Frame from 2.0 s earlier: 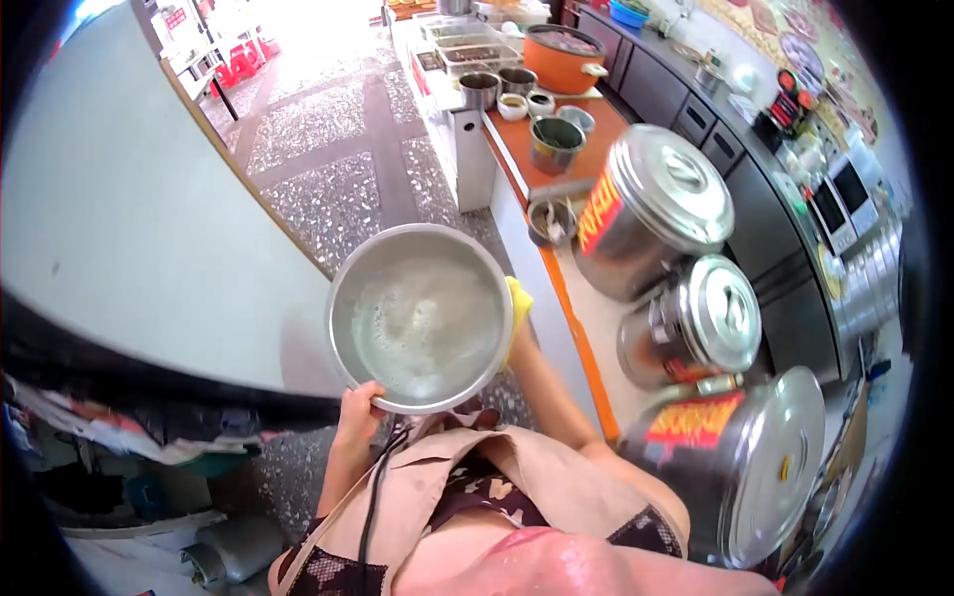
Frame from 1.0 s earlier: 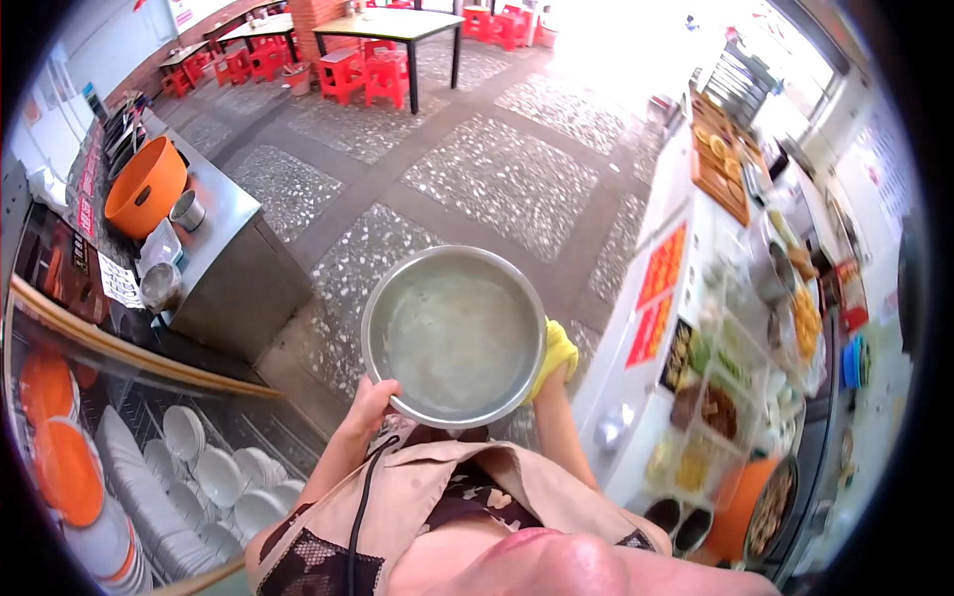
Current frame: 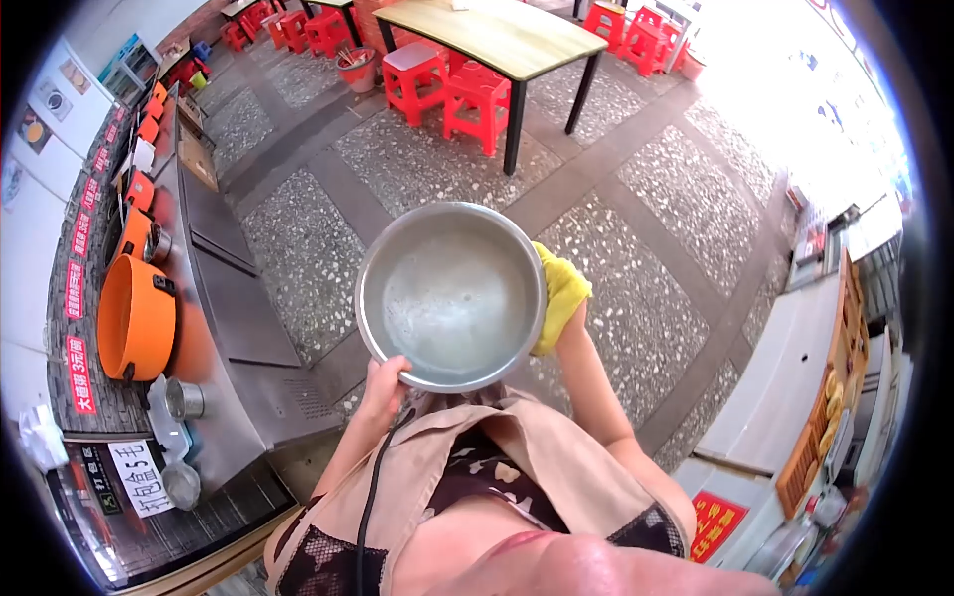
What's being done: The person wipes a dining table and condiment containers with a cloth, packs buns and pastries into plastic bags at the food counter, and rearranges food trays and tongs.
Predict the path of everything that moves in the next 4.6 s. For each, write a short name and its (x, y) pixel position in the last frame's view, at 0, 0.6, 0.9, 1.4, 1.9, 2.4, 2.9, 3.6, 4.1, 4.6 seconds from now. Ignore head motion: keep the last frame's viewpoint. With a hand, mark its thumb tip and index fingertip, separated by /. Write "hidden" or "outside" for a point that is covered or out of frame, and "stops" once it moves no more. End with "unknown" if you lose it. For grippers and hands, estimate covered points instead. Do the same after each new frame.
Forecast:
steel basin: (450, 297) (435, 79) (435, 44) (443, 30) (447, 27) (451, 26) (447, 26) (456, 20) (456, 20) (493, 24)
gray and yellow cloth: (560, 295) (517, 97) (516, 41) (505, 32) (536, 42) (495, 3) (566, 25) (532, 51) (522, 27) (506, 61)
left hand: (406, 364)/(408, 344) (406, 94)/(407, 93) (417, 52)/(417, 54) (424, 23)/(423, 28) (420, 20)/(422, 23) (427, 15)/(428, 19) (426, 18)/(424, 24) (429, 17)/(429, 17) (427, 18)/(429, 19) (467, 14)/(468, 16)
right hand: (554, 271)/(533, 266) (527, 82)/(531, 87) (504, 51)/(517, 43) (479, 39)/(487, 29) (527, 47)/(538, 39) (481, 5)/outside (561, 24)/(570, 23) (528, 51)/(542, 49) (511, 29)/(521, 26) (489, 66)/(510, 58)

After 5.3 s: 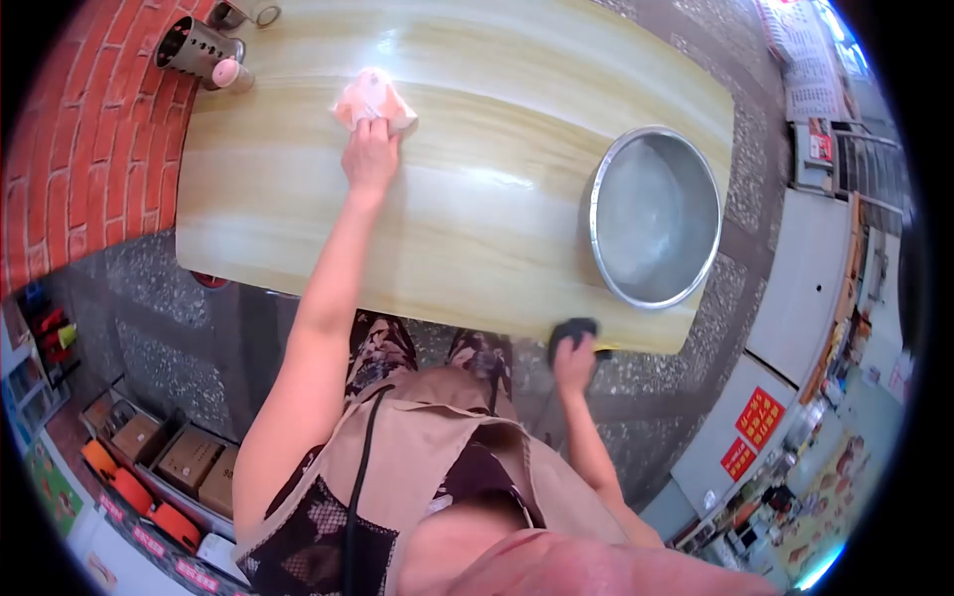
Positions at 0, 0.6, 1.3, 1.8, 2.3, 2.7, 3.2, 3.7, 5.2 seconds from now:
gray and yellow cloth: (577, 341) (502, 188) (373, 145) (213, 155) (185, 167) (351, 238) (354, 239) (300, 210) (121, 379)
pink tissue pack: (373, 103) (211, 264) (212, 290) (188, 263) (182, 259) (225, 222) (407, 123) (407, 123) hidden
pink-lidded toothpick holder: (231, 74) (231, 74) (231, 74) (231, 74) (231, 74) (231, 74) (225, 72) (370, 100) (126, 308)
left hand: (395, 132)/(382, 122) (230, 289)/(222, 287) (231, 309)/(223, 309) (191, 286)/(184, 279) (180, 288)/(172, 280) (223, 264)/(213, 252) (228, 75)/(196, 76) (358, 100)/(338, 76) (109, 396)/(75, 314)
right hand: (567, 337)/(577, 330) (496, 168)/(532, 151) (374, 151)/(385, 112) (202, 174)/(207, 131) (182, 197)/(176, 166) (358, 255)/(354, 224) (342, 277)/(342, 240) (297, 232)/(293, 202) (106, 362)/(84, 332)

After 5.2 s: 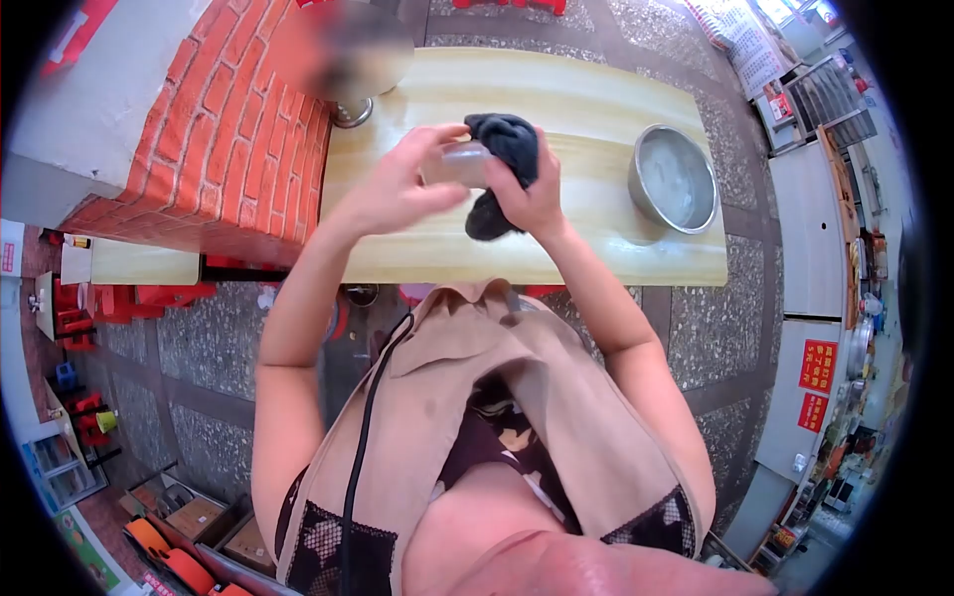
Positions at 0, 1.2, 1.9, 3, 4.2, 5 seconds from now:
gray and yellow cloth: (504, 168) (522, 173) (510, 179) (518, 183) (514, 203) (520, 185)
pink-lidded toothpick holder: (459, 165) (485, 182) (476, 182) (454, 155) (460, 173) (444, 159)
left hand: (469, 192)/(462, 129) (500, 191)/(493, 135) (473, 187)/(479, 135) (457, 151)/(443, 115) (476, 184)/(462, 138) (446, 165)/(446, 119)
right hand: (487, 160)/(495, 127) (520, 132)/(517, 124) (492, 180)/(497, 143) (513, 177)/(517, 148) (521, 127)/(497, 126) (544, 128)/(509, 111)

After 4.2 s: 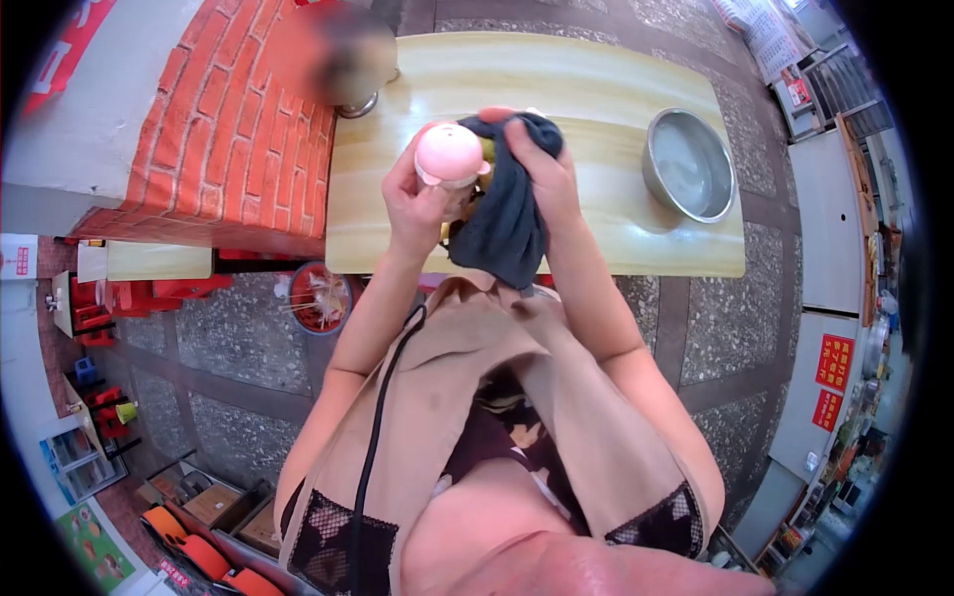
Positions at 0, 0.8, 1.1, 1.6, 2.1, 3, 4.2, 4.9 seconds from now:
gray and yellow cloth: (505, 198) (513, 178) (456, 128) (465, 156) (454, 133) (543, 187) (565, 211) (580, 225)
pink-lidded toothpick holder: (450, 167) (433, 153) (431, 137) (426, 107) (441, 109) (467, 111) (535, 152) (591, 171)
left hand: (464, 180)/(449, 132) (430, 162)/(432, 112) (418, 143)/(440, 109) (418, 122)/(423, 79) (405, 128)/(431, 87) (420, 83)/(471, 63) (544, 164)/(530, 126) (586, 174)/(585, 151)
right hand: (510, 118)/(484, 117) (537, 117)/(500, 100) (433, 185)/(433, 123) (427, 212)/(431, 141) (442, 147)/(447, 91) (545, 142)/(556, 143) (584, 181)/(572, 171) (572, 225)/(581, 212)

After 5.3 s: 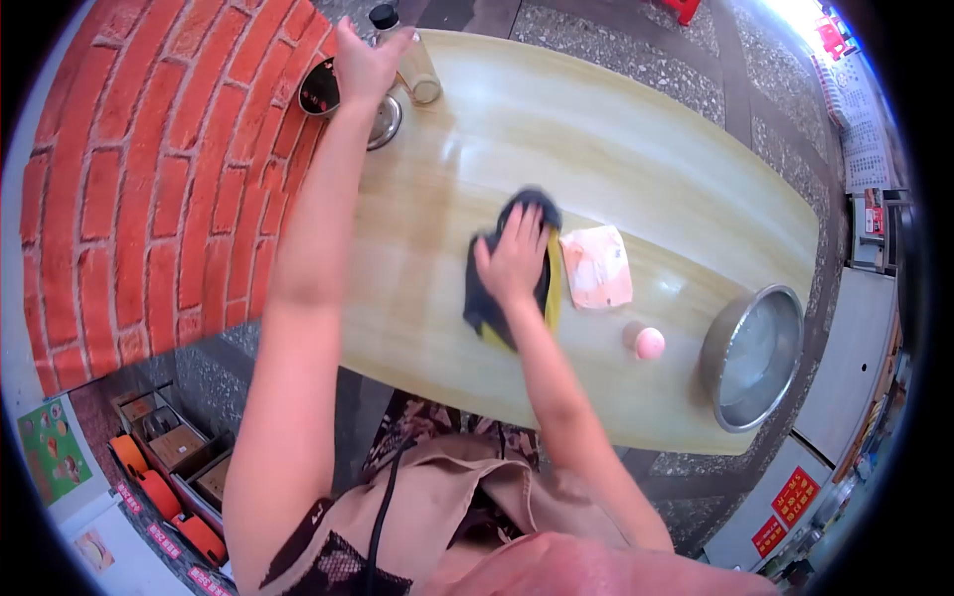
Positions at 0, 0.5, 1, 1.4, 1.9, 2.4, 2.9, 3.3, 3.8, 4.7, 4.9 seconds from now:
gray and yellow cloth: (514, 271) (488, 282) (665, 290) (695, 589) outside outside hidden (532, 588) outside (695, 479) (700, 453)
black-capped condiment bottle: (411, 60) (561, 115) (604, 169) (633, 425) (581, 521) (527, 498) outside (522, 430) (493, 548) (656, 380) (656, 354)
left hand: (398, 27)/(344, 14) (593, 96)/(571, 85) (682, 182)/(636, 161) (445, 580)/(492, 537) (439, 557)/outside (441, 546)/(428, 572) outside (473, 533)/(411, 513) unknown
right hand: (482, 239)/(521, 205) (456, 287)/(478, 243) (601, 350)/(707, 246) outside/(805, 527) outside outside unknown

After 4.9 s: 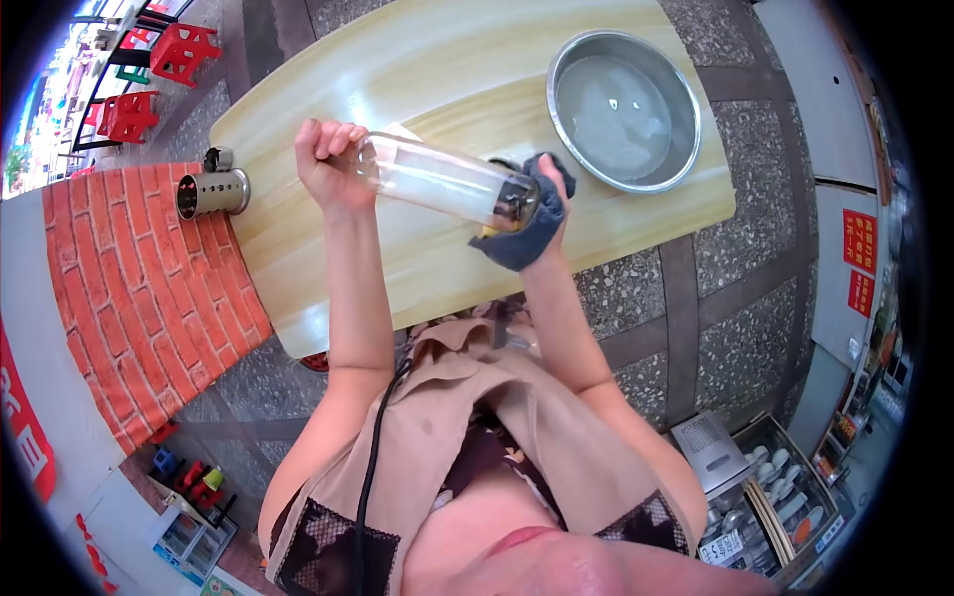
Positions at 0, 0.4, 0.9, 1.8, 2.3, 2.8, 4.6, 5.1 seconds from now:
gray and yellow cloth: (525, 221) (459, 295) (347, 241) (320, 245) (234, 139) (231, 185) (284, 298) (281, 307)
black-capped condiment bottle: (435, 177) (456, 109) (479, 111) stops
small steel cup: (218, 159) (218, 159) (218, 159) (218, 159) (240, 244) (250, 312) (245, 325) (253, 326)
left hand: (307, 123)/(310, 153) (458, 59)/(442, 63) (217, 182)/(180, 187) (240, 144)/(218, 137) (241, 263)/(240, 256) (255, 333)/(252, 327) (250, 347)/(244, 343) (259, 348)/(254, 343)
right hand: (548, 154)/(526, 170) (468, 282)/(435, 277) (345, 278)/(332, 229) (312, 266)/(304, 228) (225, 161)/(217, 143) (229, 189)/(224, 188) (277, 294)/(271, 293) (290, 309)/(284, 307)

